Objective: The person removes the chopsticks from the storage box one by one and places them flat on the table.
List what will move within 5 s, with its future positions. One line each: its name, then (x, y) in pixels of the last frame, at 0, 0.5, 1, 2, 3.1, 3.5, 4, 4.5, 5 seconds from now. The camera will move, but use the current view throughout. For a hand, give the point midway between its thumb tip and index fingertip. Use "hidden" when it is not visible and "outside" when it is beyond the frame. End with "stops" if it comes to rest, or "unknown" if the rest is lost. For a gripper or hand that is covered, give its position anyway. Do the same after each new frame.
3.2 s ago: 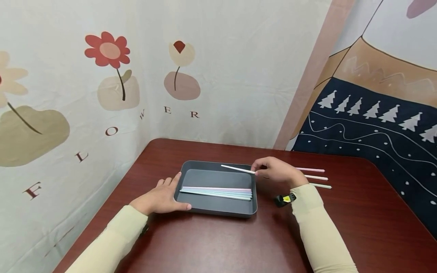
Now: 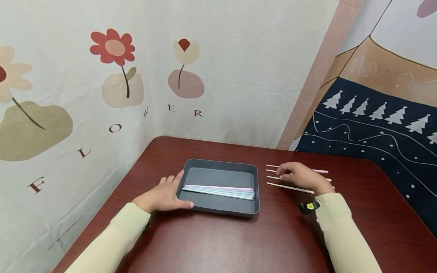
pink chopstick: (219, 187) (219, 187) (219, 187) (219, 187) (219, 183) (219, 182) (219, 179) (222, 172) (237, 169)
right hand: (273, 177) (241, 172) (218, 177) (211, 187) (212, 183) (212, 184) (211, 180) (215, 172) (231, 170)

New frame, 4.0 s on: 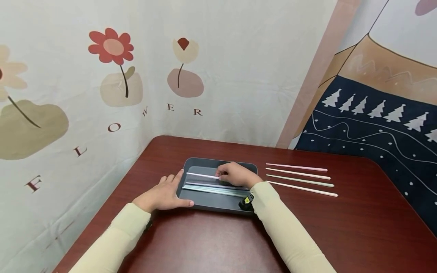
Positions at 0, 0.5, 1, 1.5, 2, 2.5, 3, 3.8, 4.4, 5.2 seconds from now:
pink chopstick: (219, 178) (221, 171) (236, 168) (269, 175) (299, 186) (302, 196) stops
right hand: (211, 179) (215, 171) (231, 169) (262, 176) (291, 186) (295, 195) (295, 197) (279, 185) (231, 173) (209, 184)

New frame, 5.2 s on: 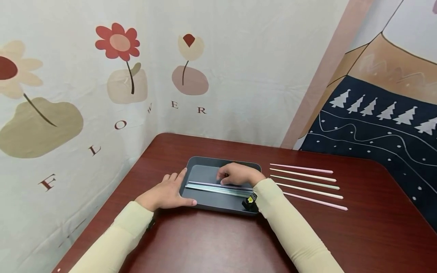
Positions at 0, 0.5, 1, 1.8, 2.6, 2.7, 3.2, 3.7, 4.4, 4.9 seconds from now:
purple chopstick: (223, 185) (223, 185) (222, 183) (220, 178) (236, 170) (241, 170) (271, 173) (298, 188) (307, 206) (309, 208)
right hand: (213, 183) (214, 185) (214, 185) (212, 179) (230, 172) (233, 172) (264, 174) (291, 188) (298, 205) (299, 206)

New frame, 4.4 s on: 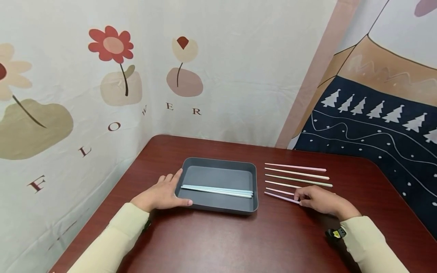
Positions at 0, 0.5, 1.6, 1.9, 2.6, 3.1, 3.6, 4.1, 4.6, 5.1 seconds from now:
right hand: (292, 203) (293, 204) (275, 190) (262, 187) (229, 178) (214, 184) (210, 188) stops

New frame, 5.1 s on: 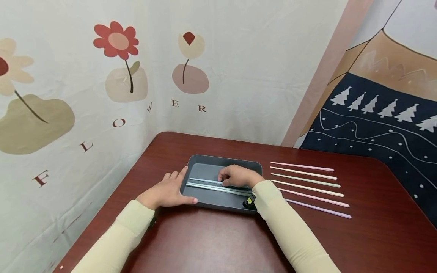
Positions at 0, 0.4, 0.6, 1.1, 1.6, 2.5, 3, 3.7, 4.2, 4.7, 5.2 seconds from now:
light blue chopstick: (223, 182) (223, 181) (224, 180) (224, 175) (236, 172) (282, 189) (307, 205) (313, 211) (313, 213) stops
right hand: (215, 184) (215, 183) (216, 181) (217, 176) (228, 174) (275, 192) (298, 204) (304, 211) (303, 213) (304, 215) (296, 205)

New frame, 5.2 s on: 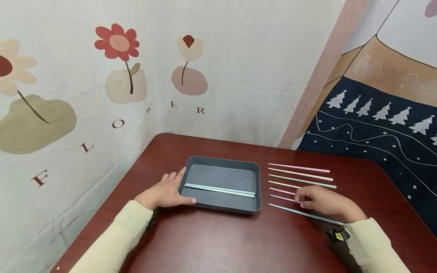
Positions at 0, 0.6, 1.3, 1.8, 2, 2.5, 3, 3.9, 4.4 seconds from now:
light blue chopstick: (221, 189) (221, 189) (221, 189) (221, 189) (221, 189) (221, 185) (221, 183) (227, 174) (242, 175)
right hand: (293, 205) (253, 188) (221, 183) (214, 188) (214, 188) (213, 187) (212, 185) (219, 175) (234, 176)

